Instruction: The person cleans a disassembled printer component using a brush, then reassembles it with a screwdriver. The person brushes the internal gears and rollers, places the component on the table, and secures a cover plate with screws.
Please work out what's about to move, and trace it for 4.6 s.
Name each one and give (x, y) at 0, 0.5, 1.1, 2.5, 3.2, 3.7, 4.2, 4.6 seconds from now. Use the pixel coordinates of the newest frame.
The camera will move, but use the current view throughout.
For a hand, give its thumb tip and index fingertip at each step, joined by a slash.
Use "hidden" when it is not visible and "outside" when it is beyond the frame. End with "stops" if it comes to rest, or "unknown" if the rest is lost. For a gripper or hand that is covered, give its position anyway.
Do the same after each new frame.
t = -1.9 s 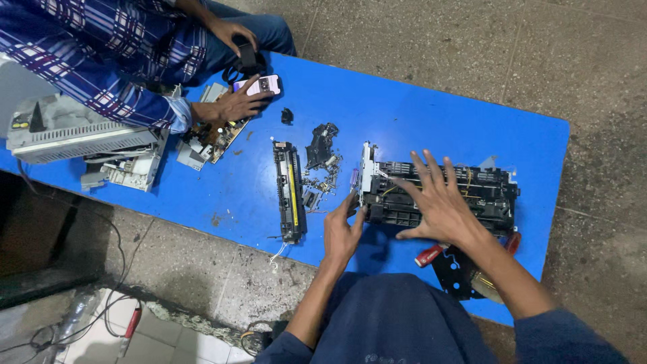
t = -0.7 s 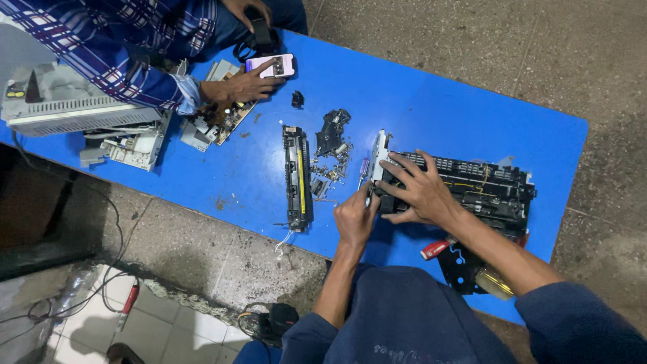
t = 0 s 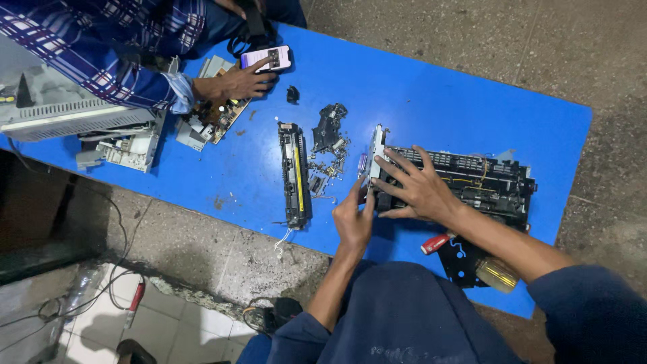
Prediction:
left hand: (371, 191)/(360, 175) (385, 196)/(365, 177) (383, 196)/(364, 176) (513, 223)/(544, 165) (489, 230)/(546, 191) (527, 227)/(546, 167) (536, 198)/(526, 169) (538, 199)/(527, 166)
right hand: (385, 222)/(373, 181) (384, 185)/(396, 138) (384, 184)/(393, 140) (501, 232)/(527, 208) (503, 228)/(508, 224) (526, 219)/(518, 209) (503, 206)/(500, 199) (507, 204)/(506, 198)

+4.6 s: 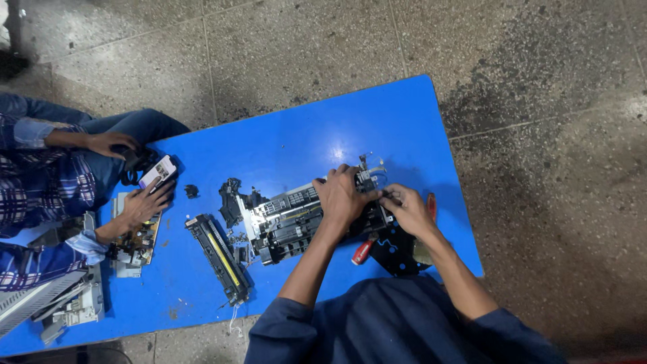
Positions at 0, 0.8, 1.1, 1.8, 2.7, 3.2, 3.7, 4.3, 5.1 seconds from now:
left hand: (379, 195)/(359, 170) (372, 191)/(360, 174) (374, 190)/(361, 179) (375, 195)/(360, 178) (371, 194)/(357, 160) (337, 239)/(308, 185) (277, 233)/(242, 220) (286, 257)/(252, 239) (303, 254)/(256, 242)
right hand: (383, 200)/(380, 194) (385, 201)/(383, 194) (381, 208)/(382, 195) (380, 211)/(383, 201) (394, 208)/(389, 205) (392, 224)/(392, 207) (351, 239)/(344, 204) (322, 259)/(298, 191) (322, 252)/(298, 191)

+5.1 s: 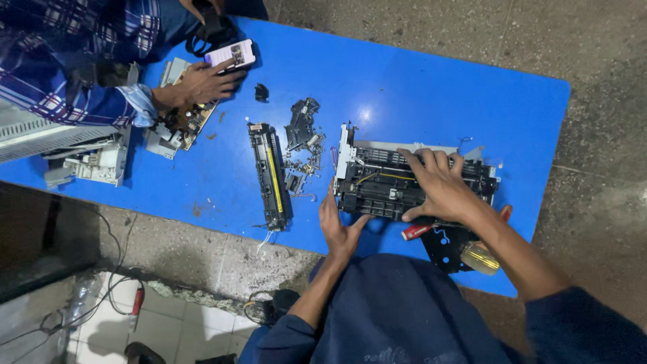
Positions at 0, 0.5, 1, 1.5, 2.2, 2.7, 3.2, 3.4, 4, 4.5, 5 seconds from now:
black printer chassis assembly with metal side plates: (414, 183) (414, 187) (419, 185) (412, 180) (415, 181) (415, 188) (413, 191) (406, 188) (404, 174) stops
left hand: (372, 218)/(332, 188) (393, 222)/(326, 191) (405, 217)/(328, 199) (391, 216)/(324, 194) (364, 211)/(331, 187) (346, 206)/(341, 200) (347, 205)/(343, 196) (346, 206)/(341, 197) (346, 204)/(343, 196) (346, 206)/(344, 199) (346, 205)/(327, 181)
right hand: (405, 226)/(403, 153) (399, 234)/(404, 153) (406, 220)/(394, 205) (403, 226)/(388, 209) (379, 216)/(385, 216) (376, 216)/(392, 209) (362, 211)/(347, 199) (352, 216)/(346, 194) (351, 209)/(349, 197) (354, 214)/(350, 205) (355, 215)/(344, 199)

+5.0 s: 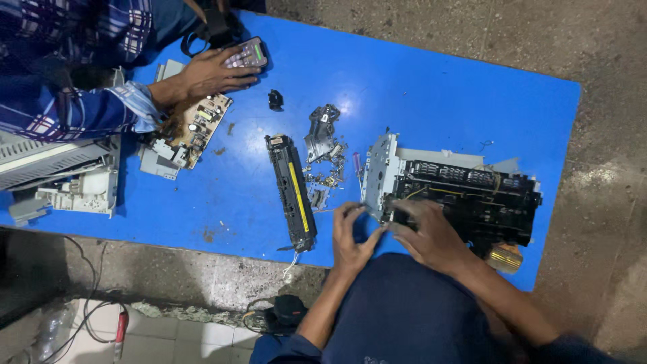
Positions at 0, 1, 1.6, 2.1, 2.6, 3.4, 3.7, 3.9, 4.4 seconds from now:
left hand: (383, 227)/(364, 203) (392, 229)/(384, 190) (390, 230)/(396, 174) (389, 224)/(377, 167) (383, 226)/(377, 181) (369, 138)/(355, 116) (376, 140)/(380, 123) (359, 165)/(374, 146) (339, 203)/(351, 183)
right hand: (396, 239)/(387, 224) (409, 228)/(426, 173) (397, 234)/(414, 168) (399, 231)/(412, 178) (397, 229)/(407, 178) (398, 228)/(407, 181) (400, 230)/(409, 179) (396, 228)/(409, 174) (400, 230)/(401, 168)

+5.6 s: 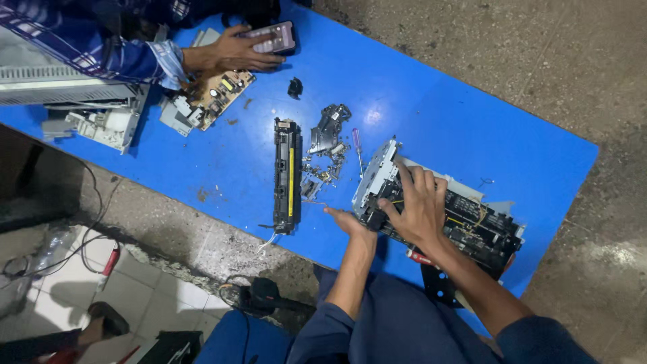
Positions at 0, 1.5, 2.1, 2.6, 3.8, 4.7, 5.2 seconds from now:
black printer chassis assembly with metal side plates: (441, 215) (468, 237) (514, 286) (492, 288) stops
paintbrush with orange and red handle: (500, 271) (500, 271) (500, 271) (500, 271) (504, 293) outside outside
small blue plastic printer part with dark pad: (310, 188) (310, 188) (310, 188) (310, 188) (296, 195) (447, 281) (462, 280)
left hand: (324, 208)/(343, 189) (345, 231)/(347, 230) (425, 286)/(417, 276) (379, 278)/(370, 253) (298, 190)/(288, 187) (443, 298)/(436, 250) (458, 311)/(451, 253)
right hand: (377, 203)/(401, 162) (522, 205)/(509, 186) (478, 269)/(510, 232) (448, 293)/(462, 274) (483, 291)/(502, 288) (451, 361)/outside outside

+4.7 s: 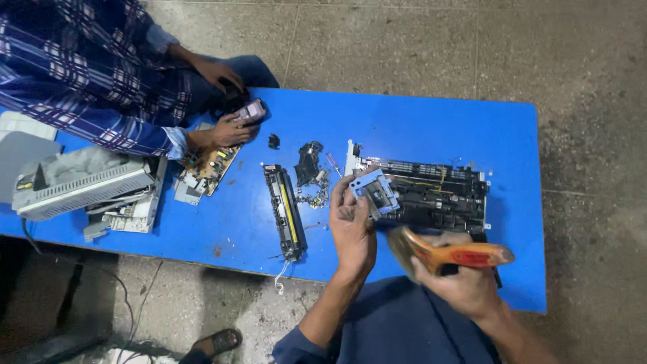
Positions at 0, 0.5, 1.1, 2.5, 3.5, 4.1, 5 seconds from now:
paintbrush with orange and red handle: (448, 255) (480, 262) (495, 231) (466, 251) (491, 210) (521, 205) (465, 240)
small blue plastic printer part with dark pad: (375, 194) (386, 190) (416, 220) (406, 190) (414, 209) (409, 220) (396, 212)
left hand: (365, 195)/(358, 174) (380, 202)/(371, 175) (432, 225)/(412, 187) (403, 193)/(375, 159) (402, 195)/(420, 188) (390, 197)/(429, 200) (386, 191)/(388, 188)
right hand: (411, 262)/(436, 238) (430, 257)/(475, 245) (440, 208)/(491, 211) (426, 249)/(459, 231) (445, 206)/(475, 198) (462, 200)/(475, 176) (434, 224)/(452, 204)

